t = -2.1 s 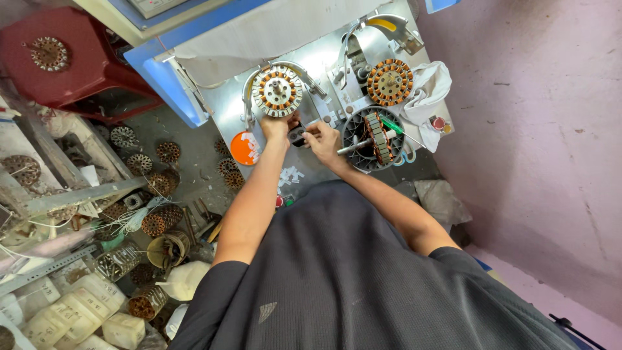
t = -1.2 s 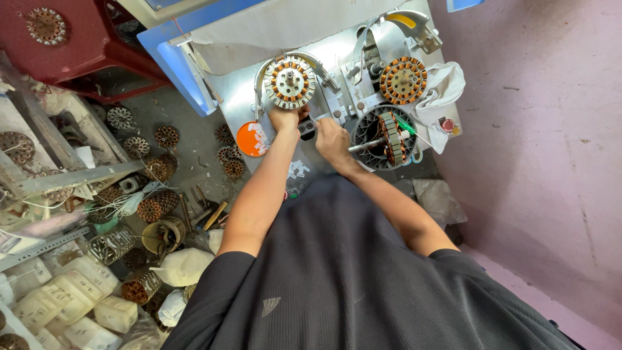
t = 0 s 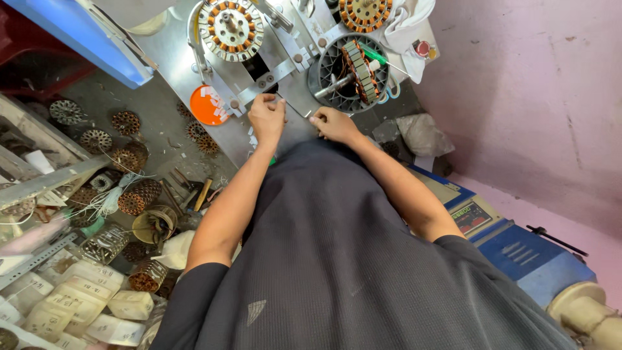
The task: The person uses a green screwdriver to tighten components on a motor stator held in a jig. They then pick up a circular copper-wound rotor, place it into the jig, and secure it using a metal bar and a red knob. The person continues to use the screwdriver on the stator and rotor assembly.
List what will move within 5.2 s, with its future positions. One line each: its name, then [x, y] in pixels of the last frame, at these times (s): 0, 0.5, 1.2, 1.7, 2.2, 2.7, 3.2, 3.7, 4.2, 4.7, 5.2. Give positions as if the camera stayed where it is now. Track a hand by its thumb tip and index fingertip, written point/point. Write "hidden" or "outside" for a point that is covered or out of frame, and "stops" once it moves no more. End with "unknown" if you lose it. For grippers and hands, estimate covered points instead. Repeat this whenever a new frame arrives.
green screwdriver: [375, 56] [375, 56] [422, 44] [423, 69] [401, 63] [406, 35] [396, 48] [430, 52] [412, 64] [397, 73] [373, 124]
copper-wound stator with shaft: [360, 72] [366, 72] [360, 85] [358, 81] [363, 85] [358, 83] [362, 86] [355, 86] [353, 82] [357, 88] [344, 85]
small white insulation strip: hidden hidden hidden hidden hidden hidden hidden hidden hidden [262, 143] [330, 127]
left hand: [282, 98]/[275, 97] [394, 110]/[354, 32] [385, 105]/[359, 52] [350, 89]/[356, 54] [357, 83]/[359, 60] [349, 77]/[351, 54] [354, 81]/[352, 50] [269, 134]/[260, 125] [267, 144]/[256, 141] [263, 144]/[258, 144] [318, 131]/[313, 131]
right hand: [313, 121]/[316, 123] [399, 69]/[406, 57] [410, 63]/[427, 26] [398, 72]/[456, 42] [379, 65]/[404, 43] [379, 45]/[406, 3] [372, 59]/[384, 17] [412, 48]/[412, 42] [374, 70]/[372, 72] [381, 73]/[385, 67] [343, 128]/[341, 119]

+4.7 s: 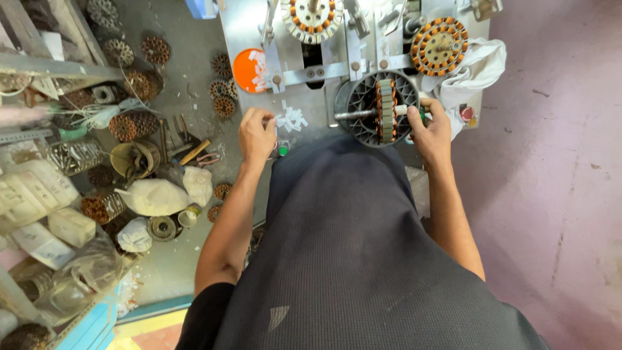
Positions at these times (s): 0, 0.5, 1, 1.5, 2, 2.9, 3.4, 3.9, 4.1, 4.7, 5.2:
green screwdriver: [424, 116] [395, 146] [401, 143] [426, 145] [416, 140] [437, 104] [429, 93] [431, 99] [429, 114] [426, 118] [425, 120]
copper-wound stator with shaft: [386, 111] [390, 96] [390, 96] [389, 108] [385, 110] [382, 105] [380, 106] [379, 108] [382, 107] [382, 113] [380, 115]
small white insulation strip: [275, 119] [359, 128] [378, 129] [404, 119] [398, 113] [396, 112] [393, 113] hidden hidden hidden hidden
left hand: [275, 120]/[271, 118] [346, 127]/[343, 123] [365, 130]/[370, 124] [378, 118]/[382, 97] [377, 112]/[395, 95] [379, 117]/[390, 75] [380, 122]/[391, 77] [345, 86]/[340, 61] [311, 69]/[293, 52] [333, 61]/[299, 5] [334, 57]/[296, 2]
right hand: [412, 107]/[417, 104] [369, 135]/[373, 125] [387, 129]/[389, 124] [408, 123]/[414, 118] [401, 117]/[409, 113] [401, 115]/[404, 107] [396, 112]/[401, 102] [403, 98]/[413, 81] [405, 107]/[419, 90] [402, 113]/[419, 98] [403, 114]/[418, 99]

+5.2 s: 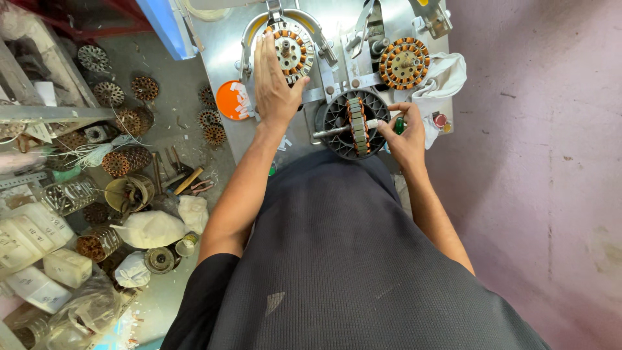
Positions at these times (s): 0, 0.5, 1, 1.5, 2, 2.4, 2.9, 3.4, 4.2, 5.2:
green screwdriver: [399, 126] [424, 119] [438, 118] [424, 127] [423, 131] [422, 133] [411, 139] [406, 124] [417, 95] [408, 122]
left hand: [309, 79]/[267, 34] [348, 137]/[321, 87] [373, 160]/[359, 82] [369, 156]/[371, 95] [370, 150]/[370, 100] [373, 152]/[369, 92] [354, 122]/[367, 99] [362, 124]/[373, 107] [362, 117]/[373, 104] [265, 137]/[261, 131]
right hand: [379, 123]/[391, 108] [409, 123]/[429, 95] [426, 115]/[460, 101] [402, 126]/[455, 109] [400, 130]/[452, 118] [400, 132]/[451, 121] [391, 132]/[434, 133] [383, 120]/[419, 114] [393, 100]/[438, 77] [399, 115]/[399, 109]

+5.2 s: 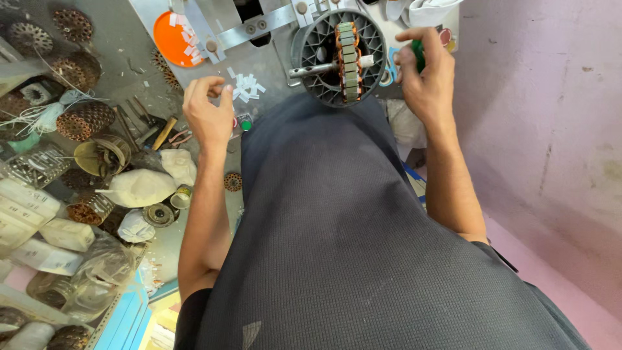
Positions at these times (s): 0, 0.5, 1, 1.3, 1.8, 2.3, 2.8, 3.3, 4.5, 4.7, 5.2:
green screwdriver: [418, 55] [410, 60] [397, 98] [369, 122] [379, 117] [396, 99] [399, 97] [392, 101] [411, 56] [409, 43] [455, 29]
copper-wound stator with shaft: [348, 62] [360, 56] [350, 60] [350, 60] [350, 60] [350, 60] [356, 65] [356, 59] [352, 67] [352, 65] [346, 64]
small white insulation strip: hidden [239, 86] [220, 78] [326, 110] [341, 107] [365, 79] [373, 65] [370, 69] [369, 68] hidden hidden
left hand: [231, 88]/[224, 81] [236, 92]/[228, 89] [223, 83]/[219, 79] [318, 110]/[307, 104] [333, 107]/[330, 103] [356, 93]/[348, 65] [368, 94]/[366, 18] [367, 92]/[366, 17] [350, 78]/[364, 34] [351, 77]/[364, 30] [350, 74]/[362, 29]
right hand: [406, 45]/[407, 37] [396, 53]/[405, 44] [371, 83]/[376, 77] [330, 112]/[332, 99] [348, 105]/[353, 100] [376, 79]/[379, 73] [376, 69]/[384, 65] [373, 74]/[380, 70] [371, 70]/[377, 61] [371, 66]/[378, 55] [448, 29]/outside

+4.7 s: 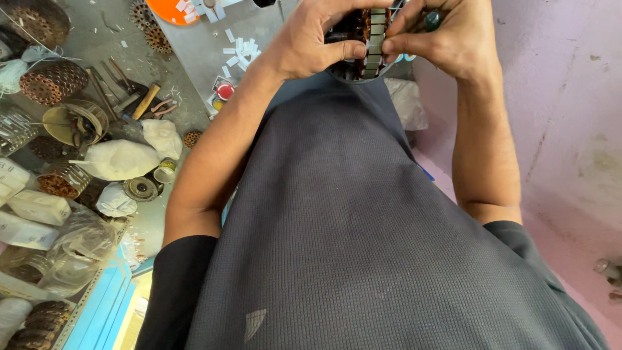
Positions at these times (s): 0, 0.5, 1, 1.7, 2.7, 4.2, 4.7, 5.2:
green screwdriver: [431, 20] [485, 6] [469, 42] [448, 61] [482, 57] [434, 83] [473, 38] [442, 42]
copper-wound stator with shaft: [374, 41] [368, 39] [392, 32] [398, 32] [390, 35] [403, 37] [397, 39] [387, 41]
left hand: [366, 56]/[384, 2] [366, 52]/[384, 0] [397, 57]/[410, 7] [395, 57]/[411, 10] [383, 78]/[399, 15] [371, 57]/[394, 20] [372, 49]/[393, 19] [368, 44]/[373, 10]
right hand: [387, 45]/[397, 32] [480, 4]/outside [434, 41]/[524, 23] [421, 50]/[491, 43] [435, 50]/[549, 44] [409, 65]/[459, 86] [428, 34]/[503, 22] [410, 39]/[474, 17]

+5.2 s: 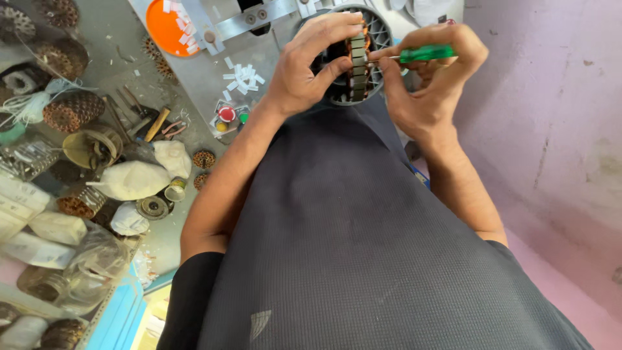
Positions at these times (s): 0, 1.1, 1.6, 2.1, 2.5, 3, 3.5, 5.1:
green screwdriver: [418, 54] [476, 48] [371, 101] [392, 107] [392, 110] [390, 105] [408, 95] [416, 95]
copper-wound stator with shaft: [358, 61] [370, 67] stops
small white insulation strip: hidden [183, 75] [323, 99] [349, 99] [352, 103] [358, 99] [383, 70] [382, 69]
left hand: [352, 59]/[353, 27] [185, 75]/[174, 69] [310, 111]/[314, 107] [341, 99]/[342, 88] [343, 106]/[342, 100] [353, 98]/[351, 89] [321, 46]/[313, 28] [287, 1]/outside
right hand: [390, 53]/[443, 31] [448, 32]/[478, 7] [334, 105]/[333, 92] [355, 105]/[364, 97] [359, 101]/[365, 95] [370, 92]/[374, 87] [388, 73]/[396, 70] [384, 73]/[395, 70]

